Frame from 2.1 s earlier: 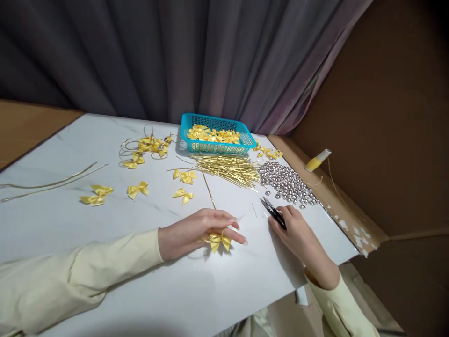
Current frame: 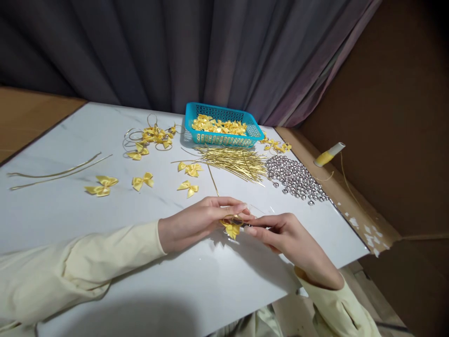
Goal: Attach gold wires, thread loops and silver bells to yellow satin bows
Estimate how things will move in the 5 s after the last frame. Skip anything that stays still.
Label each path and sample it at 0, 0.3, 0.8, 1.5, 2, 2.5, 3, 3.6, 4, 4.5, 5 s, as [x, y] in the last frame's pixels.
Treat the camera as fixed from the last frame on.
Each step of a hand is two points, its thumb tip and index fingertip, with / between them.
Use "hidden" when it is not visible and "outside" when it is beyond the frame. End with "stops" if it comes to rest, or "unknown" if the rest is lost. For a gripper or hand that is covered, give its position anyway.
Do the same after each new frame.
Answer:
black thread snips: [243, 223] [243, 223] [242, 223] [241, 223] [237, 222] [265, 222] [262, 216] [269, 222] stops
yellow satin bow with loop and bell: [231, 227] [231, 227] [227, 228] [226, 225] [216, 245] [216, 245] [216, 245] [219, 242] [221, 241] [219, 234] [221, 238]
left hand: [247, 206]/[252, 215] [248, 208]/[253, 218] [247, 208]/[256, 217] [246, 203]/[250, 214] [244, 205]/[249, 213] [223, 182]/[223, 190] [205, 214]/[211, 207] [215, 245]/[222, 248] [215, 241]/[221, 246] [209, 223]/[205, 241] [185, 191]/[190, 185]
right hand: [248, 230]/[238, 224] [247, 229]/[238, 226] [244, 231]/[236, 222] [240, 227]/[232, 221] [237, 227]/[229, 224] [261, 225]/[258, 217] [257, 226]/[259, 209] [228, 246]/[220, 246] [231, 243]/[222, 242] [235, 237]/[226, 233] [230, 212]/[219, 206]

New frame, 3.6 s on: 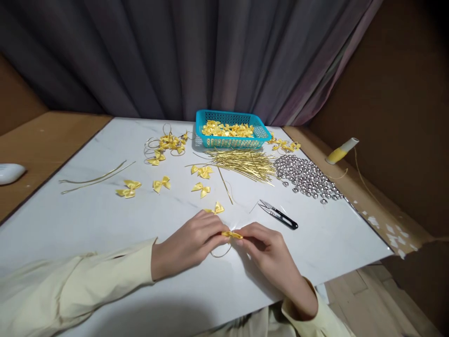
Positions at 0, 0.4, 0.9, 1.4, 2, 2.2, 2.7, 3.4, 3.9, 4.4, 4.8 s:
sewing needle with thread: [253, 208] [253, 208] [253, 208] hidden hidden hidden hidden [189, 249] [187, 252] [184, 254] [183, 256]
left hand: [228, 238]/[234, 241] [228, 234]/[233, 239] [221, 218]/[219, 234] [199, 189]/[202, 184] [216, 212]/[218, 180] [233, 199]/[233, 179] [223, 220]/[215, 233] [226, 218]/[219, 242] [228, 229]/[219, 251] [226, 233]/[211, 252] [225, 238]/[213, 258]
right hand: [240, 239]/[232, 239] [242, 236]/[234, 235] [246, 231]/[238, 227] [240, 208]/[230, 203] [210, 187]/[217, 189] [215, 178]/[220, 177] [227, 202]/[223, 186] [241, 186]/[229, 193] [233, 201]/[234, 231] [227, 208]/[237, 233] [225, 213]/[237, 241]

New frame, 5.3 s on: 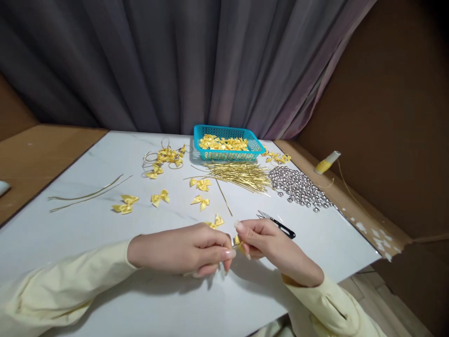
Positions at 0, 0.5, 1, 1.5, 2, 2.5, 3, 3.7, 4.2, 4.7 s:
black thread snips: [280, 226] [280, 226] [280, 226] [272, 216] [271, 237] [260, 241] [260, 247] stops
left hand: [237, 256]/[227, 275] [243, 248]/[240, 264] [243, 249]/[239, 264] [226, 208]/[228, 214] [232, 219]/[235, 224] [236, 226]/[242, 222] [238, 236]/[245, 227] [239, 240]/[247, 232] [238, 239]/[243, 230] [235, 232]/[235, 243]
right hand: [235, 224]/[247, 255] [236, 224]/[247, 250] [243, 219]/[252, 236] [283, 227]/[273, 222] [269, 230]/[262, 225] [255, 246]/[257, 243] [249, 239]/[252, 248] [249, 239]/[251, 247] [250, 239]/[252, 247] [250, 237]/[250, 243]

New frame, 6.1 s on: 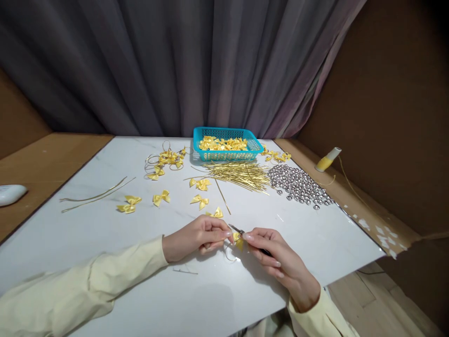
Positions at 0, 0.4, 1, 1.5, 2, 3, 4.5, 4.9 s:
black thread snips: [253, 241] [253, 240] [253, 241] [271, 217] [276, 216] stops
left hand: [232, 234]/[233, 244] [232, 235]/[232, 244] [234, 236]/[232, 247] [231, 232]/[234, 242] [278, 187]/[284, 197] [249, 242]/[248, 245] [195, 290]/[212, 234] [258, 231]/[252, 244]
right hand: [245, 236]/[250, 247] [247, 233]/[254, 247] [245, 234]/[252, 248] [263, 218]/[264, 216] [224, 250]/[222, 221] [249, 210]/[233, 196] [236, 247]/[236, 263] [255, 215]/[249, 237]

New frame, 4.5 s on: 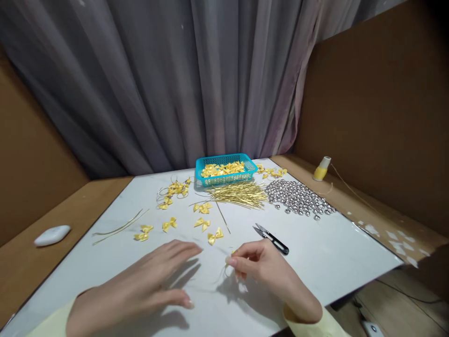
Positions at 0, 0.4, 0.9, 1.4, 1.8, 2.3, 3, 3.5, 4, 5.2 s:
yellow satin bow with loop and bell: [231, 259] [241, 254] [244, 246] [244, 246] [245, 248] [245, 250] [244, 246] [245, 247] stops
left hand: [196, 299]/[211, 250] [247, 243]/[244, 256] [252, 228]/[246, 237] [250, 224]/[250, 238] [250, 235]/[258, 240] [251, 236]/[253, 247] [253, 228]/[255, 237] [251, 230]/[256, 236] [249, 228]/[255, 231] [247, 240]/[256, 238]
right hand: [227, 258]/[229, 273] [244, 229]/[243, 251] [255, 237]/[252, 217] [252, 235]/[245, 241] [255, 236]/[252, 247] [256, 234]/[255, 245] [256, 233]/[258, 241] [256, 232]/[252, 238] [258, 232]/[257, 228] [256, 226]/[256, 234]

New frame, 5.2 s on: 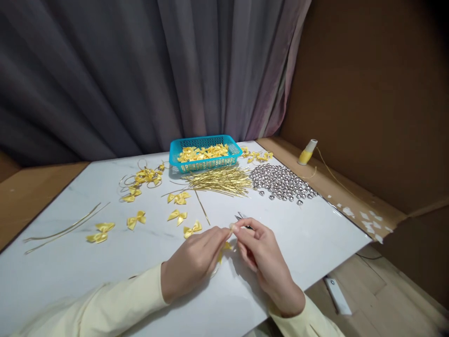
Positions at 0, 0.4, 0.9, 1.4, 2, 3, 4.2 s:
yellow satin bow with loop and bell: [225, 248] [226, 248] [227, 247] [229, 247] [220, 249] [211, 261] [209, 272]
left hand: [223, 242]/[234, 239] [223, 252]/[236, 235] [224, 250]/[236, 245] [226, 246]/[236, 245] [198, 219]/[192, 231] [208, 255]/[197, 278] [208, 263]/[194, 283]
right hand: [234, 225]/[235, 233] [232, 233]/[238, 240] [234, 238]/[243, 245] [235, 230]/[238, 237] [246, 230]/[241, 223] [214, 269]/[222, 270] [215, 275]/[219, 280]

